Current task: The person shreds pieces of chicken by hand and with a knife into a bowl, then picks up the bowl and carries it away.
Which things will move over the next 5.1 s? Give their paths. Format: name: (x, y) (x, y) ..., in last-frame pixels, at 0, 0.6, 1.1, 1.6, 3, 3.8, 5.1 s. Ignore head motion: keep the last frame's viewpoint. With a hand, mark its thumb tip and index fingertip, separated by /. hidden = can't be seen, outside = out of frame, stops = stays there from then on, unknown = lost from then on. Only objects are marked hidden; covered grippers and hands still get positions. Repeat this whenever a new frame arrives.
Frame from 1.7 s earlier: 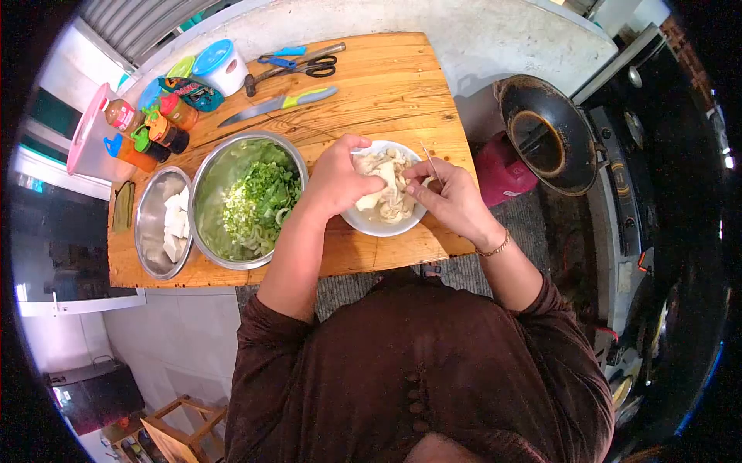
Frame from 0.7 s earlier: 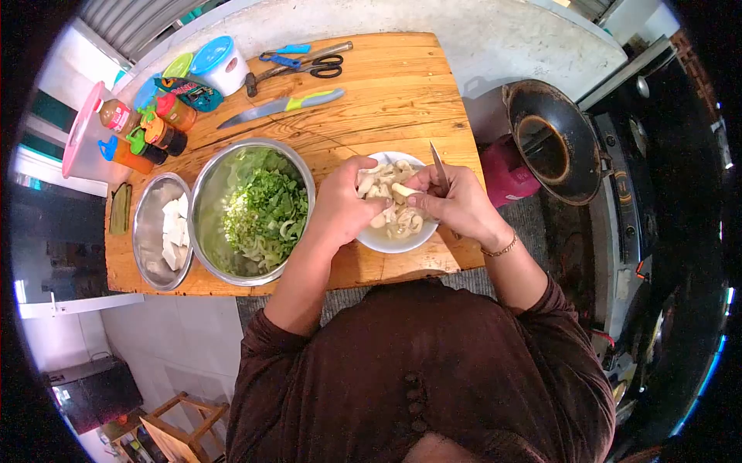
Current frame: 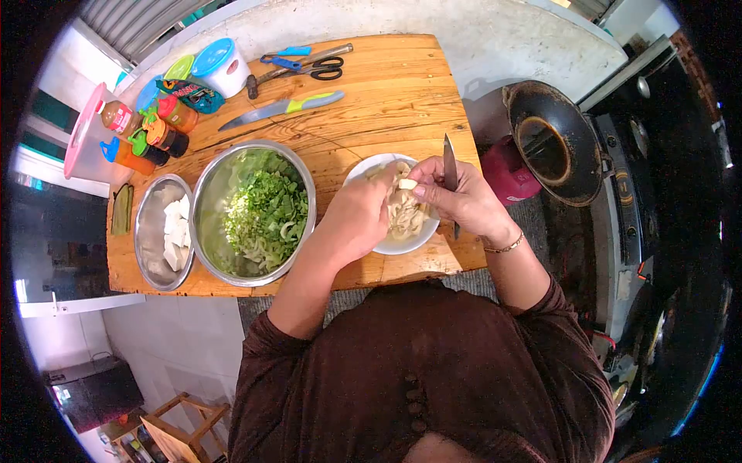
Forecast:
small black-handled knife: (451, 181) (452, 195) (442, 205) (428, 223) (457, 231) (464, 226) (467, 220)
pale chicken piece: (407, 184) (415, 211) (408, 209) (404, 200) (399, 203) (398, 196) (423, 205)
left hand: (390, 194)/(397, 173) (402, 187)/(405, 202) (395, 195)/(396, 187) (386, 191)/(387, 181) (402, 219)/(379, 188) (406, 219)/(365, 202) (423, 206)/(343, 188)
right hand: (415, 191)/(410, 182) (422, 211)/(415, 205) (436, 209)/(425, 196) (423, 231)/(411, 201) (430, 218)/(404, 210) (406, 211)/(405, 211) (441, 208)/(427, 201)

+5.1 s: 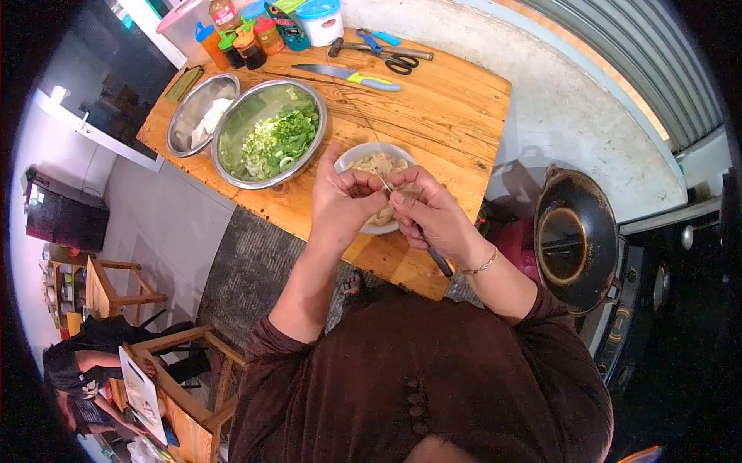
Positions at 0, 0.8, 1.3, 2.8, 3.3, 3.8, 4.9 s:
small black-handled knife: (415, 222) (430, 223) (433, 226) (448, 203) (453, 214) (436, 205) (406, 192)
left hand: (386, 191)/(338, 146) (377, 186)/(356, 149) (362, 193)/(356, 161) (377, 203)/(367, 181) (400, 204)/(393, 180) (392, 203)/(395, 182) (375, 186)/(383, 173)
right hand: (395, 196)/(389, 186) (409, 186)/(409, 183) (406, 184)/(392, 181) (419, 186)/(417, 189) (426, 196)/(425, 197) (412, 185)/(410, 186) (383, 189)/(388, 174)

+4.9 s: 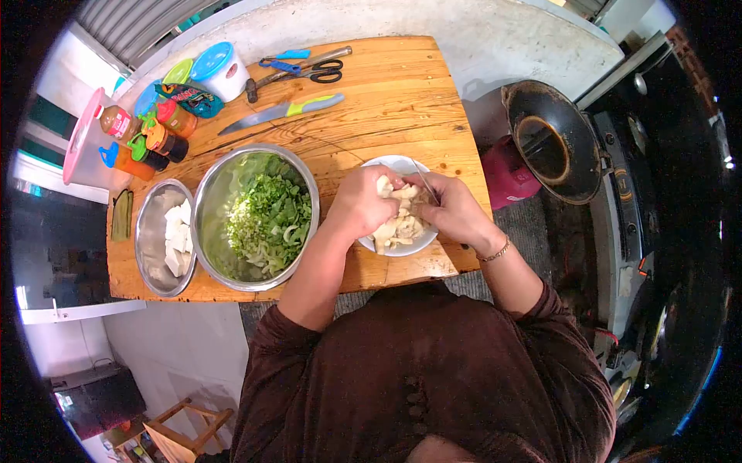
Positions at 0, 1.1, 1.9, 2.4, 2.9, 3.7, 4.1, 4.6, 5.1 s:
small black-handled knife: (432, 194) (446, 185) (436, 223) (434, 220) (429, 219) (436, 201) (469, 188) (447, 188) (480, 142)
pale chicken piece: (395, 190) (405, 186) (391, 168) (394, 167) (396, 174) (393, 184) (382, 204) hidden hidden
left hand: (397, 205)/(394, 189) (402, 203)/(399, 198) (381, 174)/(383, 170) (390, 181)/(387, 176) (393, 185)/(390, 181) (394, 197)/(398, 194) (379, 220)/(370, 222) (391, 194)/(378, 195) (419, 182)/(402, 178)
right hand: (410, 204)/(404, 187) (407, 188)/(406, 175) (415, 195)/(401, 176) (418, 191)/(403, 183) (411, 189)/(405, 189) (418, 168)/(409, 177) (439, 160)/(435, 168) (417, 167)/(409, 190) (453, 141)/(450, 157)

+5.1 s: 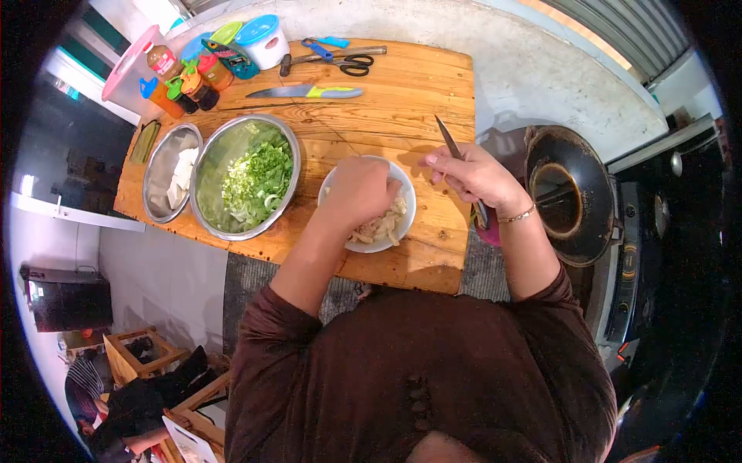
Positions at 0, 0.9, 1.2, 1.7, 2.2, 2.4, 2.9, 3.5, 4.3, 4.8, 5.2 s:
small black-handled knife: (461, 166) (452, 188) (454, 192) (424, 190) (402, 187) (399, 191) (391, 224) (378, 235) (376, 242) (408, 242) (405, 236)
pale chicken piece: hidden hidden hidden (377, 190) (364, 190) (362, 188) (355, 180) (350, 182) (352, 183) (362, 188) hidden
left hand: (395, 189)/(382, 180) (383, 212)/(381, 203) (382, 206)/(379, 193) (369, 203)/(355, 189) (361, 201)/(360, 190) (359, 197)/(359, 194) (354, 188)/(353, 183) (346, 182)/(352, 179) (349, 188)/(350, 183) (349, 191)/(353, 187) (356, 195)/(347, 189)
right hand: (431, 157)/(429, 173) (418, 181)/(430, 201) (424, 184)/(426, 201) (391, 193)/(389, 189) (371, 193)/(365, 183) (368, 196)/(363, 183) (376, 194)/(372, 176) (359, 209)/(357, 178) (363, 216)/(360, 188) (401, 201)/(398, 177) (384, 200)/(379, 194)

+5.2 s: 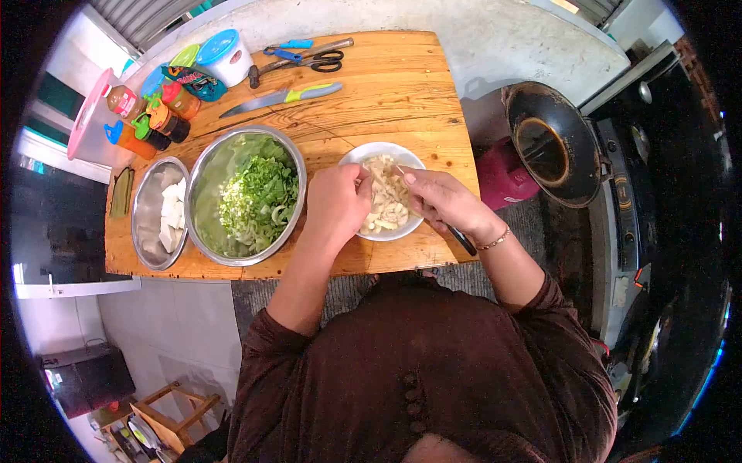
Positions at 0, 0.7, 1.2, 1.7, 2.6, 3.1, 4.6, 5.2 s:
small black-handled knife: (435, 210) (427, 192) (433, 176) (468, 166) (420, 171) (433, 143) (436, 182) (441, 183)
left hand: (372, 183)/(361, 179) (397, 214)/(388, 186) (383, 182)/(378, 169) (396, 204)/(367, 182) (395, 193)/(400, 177) (392, 189)/(374, 180) (382, 202)/(375, 192) (409, 209)/(408, 194)
right hand: (408, 178)/(396, 176) (419, 201)/(422, 194) (438, 191)/(444, 181) (461, 182)/(462, 172) (438, 175)/(433, 169) (429, 156)/(438, 154) (431, 190)/(432, 189) (435, 198)/(438, 193)

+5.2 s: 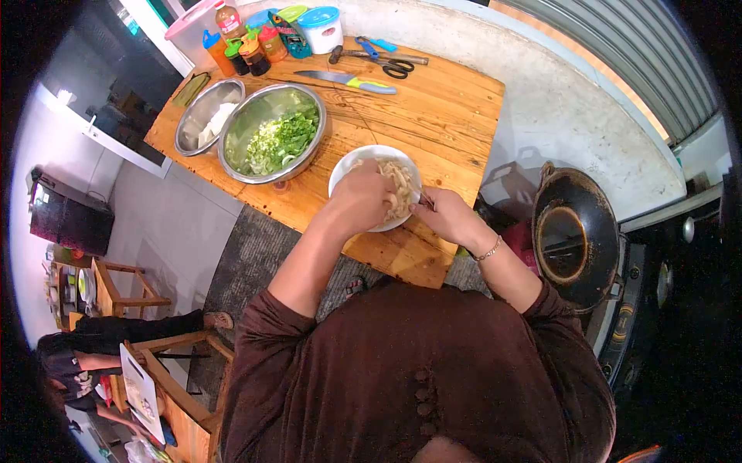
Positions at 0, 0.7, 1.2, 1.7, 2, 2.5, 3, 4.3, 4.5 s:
small black-handled knife: (425, 200) (418, 184) (412, 171) (409, 180) (407, 171) (426, 163) (435, 170) (393, 178) (404, 169)
pale chicken piece: hidden (368, 159) (368, 166) (370, 168) (374, 177) (395, 168) hidden hidden hidden
left hand: (383, 204)/(390, 193) (367, 168)/(365, 158) (366, 170)/(367, 160) (373, 177)/(372, 159) (378, 187)/(368, 155) (360, 178)/(357, 169) (361, 201)/(357, 182) (363, 159)/(373, 144) (359, 166)/(374, 154)
right hand: (411, 208)/(421, 210) (421, 181)/(422, 176) (375, 181)/(385, 172) (376, 179)/(387, 180) (383, 181)/(393, 187) (407, 170)/(417, 173) (412, 175)/(412, 175) (383, 199)/(401, 197) (385, 185)/(399, 187)

